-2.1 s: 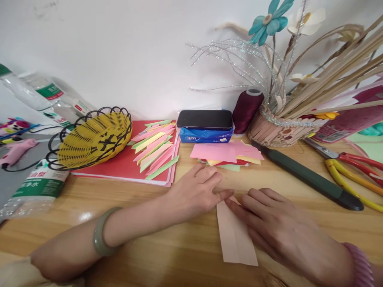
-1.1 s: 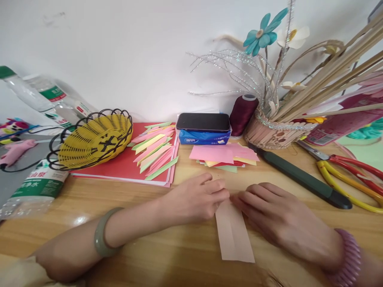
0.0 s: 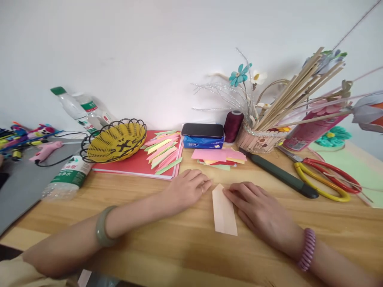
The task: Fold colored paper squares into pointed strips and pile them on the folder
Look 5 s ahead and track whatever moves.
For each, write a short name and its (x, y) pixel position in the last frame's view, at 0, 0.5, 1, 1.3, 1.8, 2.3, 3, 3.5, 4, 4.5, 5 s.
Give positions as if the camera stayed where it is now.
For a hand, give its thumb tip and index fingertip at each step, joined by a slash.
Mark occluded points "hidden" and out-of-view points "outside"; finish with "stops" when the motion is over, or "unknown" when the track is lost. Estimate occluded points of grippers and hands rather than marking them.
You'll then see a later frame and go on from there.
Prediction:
peach paper sheet: (224, 211) (216, 189) (214, 185) (214, 185) (214, 184) (214, 183) (215, 183) (217, 184) (220, 187) (223, 189) (228, 192)
left hand: (207, 191)/(215, 182) (208, 206)/(214, 203) (203, 201)/(208, 199) (198, 200)/(204, 197) (200, 203)/(205, 200) (199, 204)/(207, 199) (203, 204)/(210, 197) (203, 203)/(209, 198) (202, 196)/(204, 192) (211, 194)/(209, 187) (212, 183)/(212, 183)
right hand: (235, 203)/(223, 193) (236, 198)/(225, 185) (224, 198)/(216, 199) (216, 197)/(214, 202) (215, 195)/(216, 201) (215, 193)/(218, 200) (216, 192)/(219, 200) (224, 201)/(211, 199) (226, 211)/(210, 202) (219, 204)/(211, 206) (227, 181)/(227, 187)

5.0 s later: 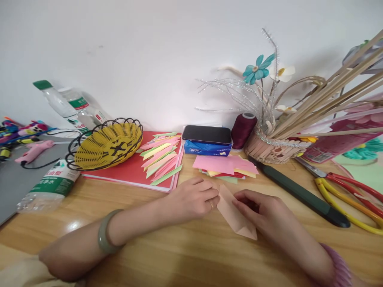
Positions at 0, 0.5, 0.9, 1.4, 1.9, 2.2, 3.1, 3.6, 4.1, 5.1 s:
peach paper sheet: (235, 214) (228, 222) (226, 225) (226, 227) stops
left hand: (216, 200)/(216, 199) (215, 203)/(217, 201) (215, 200)/(214, 200) (214, 208)/(217, 204) (214, 212)/(218, 210) (219, 203)/(216, 193) (216, 208)/(213, 214) (215, 208)/(214, 207) (215, 212)/(216, 208) (216, 203)/(218, 204)
right hand: (234, 200)/(233, 207) (233, 200)/(230, 201) (236, 212)/(225, 205) (234, 214)/(224, 205) (233, 216)/(223, 207) (233, 215)/(222, 204) (234, 217)/(222, 210) (235, 219)/(222, 212) (238, 222)/(220, 209) (242, 222)/(221, 210)

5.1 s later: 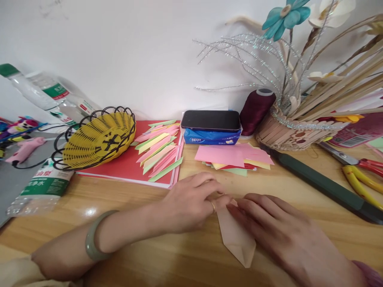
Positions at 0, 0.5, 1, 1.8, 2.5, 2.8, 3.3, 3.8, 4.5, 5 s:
peach paper sheet: (235, 231) (236, 232) (235, 232) (224, 215) (226, 209) (225, 205) (225, 206) stops
left hand: (223, 202)/(226, 201) (221, 195)/(220, 193) (221, 203)/(223, 200) (211, 220)/(199, 215) (212, 216)/(211, 218) (213, 213)/(212, 217) (212, 212)/(211, 216) (213, 212)/(211, 215) (209, 210)/(213, 210) (213, 235)/(224, 220)
right hand: (256, 225)/(229, 208) (256, 228)/(231, 208) (261, 235)/(229, 212) (262, 252)/(239, 228) (249, 216)/(242, 219) (248, 214)/(246, 219) (244, 209)/(248, 219) (244, 210)/(247, 218) (247, 207)/(249, 214) (279, 259)/(241, 229)

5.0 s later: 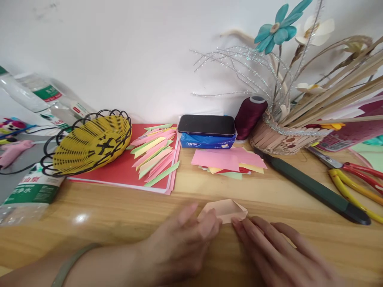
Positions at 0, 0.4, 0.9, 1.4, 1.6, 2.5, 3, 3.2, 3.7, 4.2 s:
peach paper sheet: (223, 211) (222, 213) (232, 211) (230, 225) (231, 216) (228, 210) (229, 208) (228, 209) (229, 208) (229, 204)
left hand: (210, 240)/(220, 224) (195, 241)/(209, 230) (215, 213)/(211, 203) (220, 199)/(234, 206) (218, 220)/(220, 214) (210, 208)/(213, 201) (213, 214)/(215, 212) (212, 216)/(215, 213) (218, 209)/(215, 212) (217, 206)/(217, 208)
right hand: (273, 261)/(236, 232) (269, 257)/(235, 228) (269, 277)/(232, 246) (256, 222)/(236, 209) (257, 228)/(236, 211) (245, 224)/(233, 208) (245, 222)/(234, 206) (249, 222)/(238, 209) (254, 218)/(243, 213) (247, 211)/(244, 213)

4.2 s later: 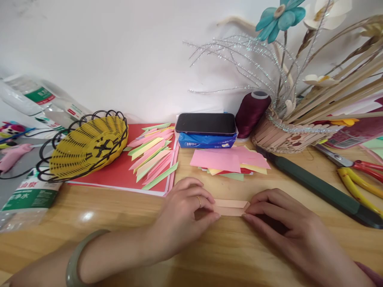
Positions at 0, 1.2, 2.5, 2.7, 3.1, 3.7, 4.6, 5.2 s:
left hand: (218, 210)/(217, 212) (219, 206)/(219, 209) (211, 225)/(221, 211) (212, 223)/(221, 211) (206, 219)/(216, 211) (221, 220)/(217, 218) (212, 203)/(212, 209) (220, 214)/(227, 207)
right hand: (250, 215)/(247, 216) (260, 231)/(234, 212) (268, 238)/(235, 215) (269, 239)/(235, 214) (275, 234)/(242, 215) (261, 231)/(241, 218) (241, 204)/(243, 211) (243, 202)/(245, 209)

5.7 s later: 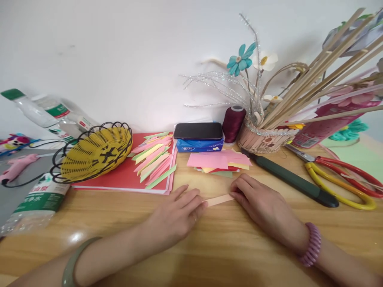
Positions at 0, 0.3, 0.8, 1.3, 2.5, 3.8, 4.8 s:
peach paper sheet: (219, 200) (216, 202) (224, 200) (225, 219) (151, 163) hidden hidden
pale yellow paper sheet: hidden hidden hidden hidden hidden (212, 152) (213, 115)
left hand: (200, 211)/(208, 205) (197, 210)/(197, 210) (217, 205)/(217, 200) (214, 226)/(219, 218) (152, 169)/(151, 152) (211, 165)/(206, 163) (192, 136)/(196, 136)
right hand: (234, 190)/(235, 197) (234, 192)/(235, 198) (231, 206)/(225, 202) (235, 228)/(225, 221) (224, 172)/(216, 162) (221, 157)/(219, 151) (220, 165)/(215, 158)

